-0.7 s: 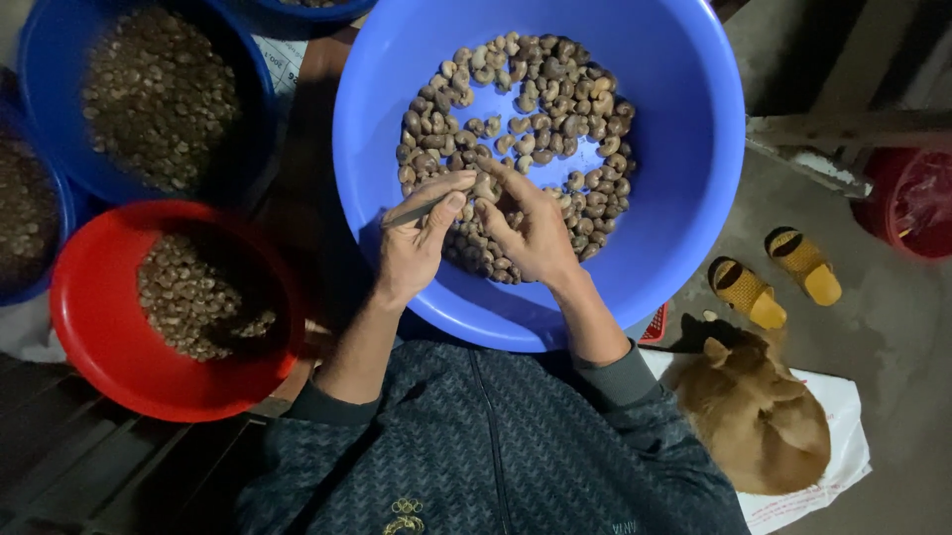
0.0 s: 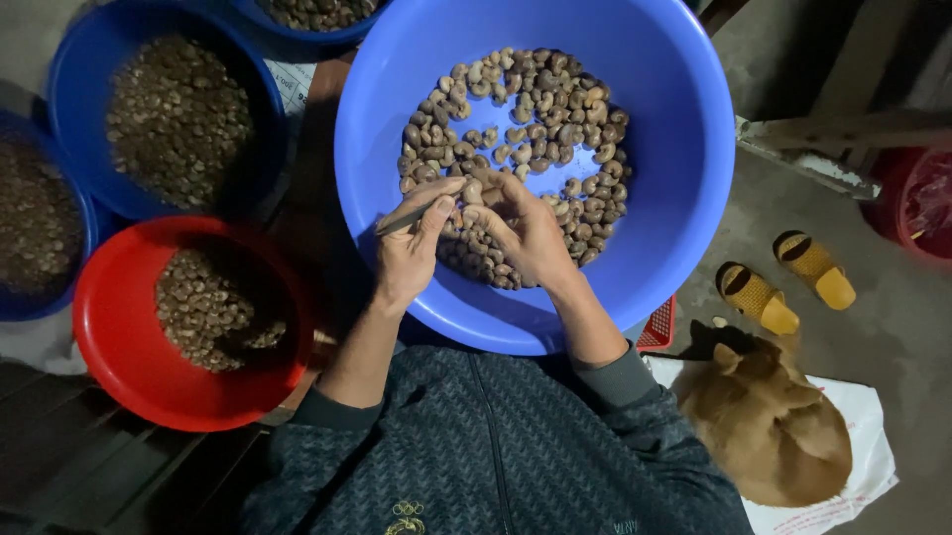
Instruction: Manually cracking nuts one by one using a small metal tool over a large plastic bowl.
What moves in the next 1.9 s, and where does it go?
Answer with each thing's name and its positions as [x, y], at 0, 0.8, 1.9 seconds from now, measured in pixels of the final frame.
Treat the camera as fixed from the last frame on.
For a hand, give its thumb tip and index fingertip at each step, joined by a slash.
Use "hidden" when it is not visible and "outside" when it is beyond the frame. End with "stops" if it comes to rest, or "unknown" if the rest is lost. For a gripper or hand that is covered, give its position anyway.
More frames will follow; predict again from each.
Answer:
cashew nut: [473, 190] [479, 194] [741, 248]
right hand: [468, 212]/[477, 177] [474, 213]/[475, 177] [727, 248]/[752, 232]

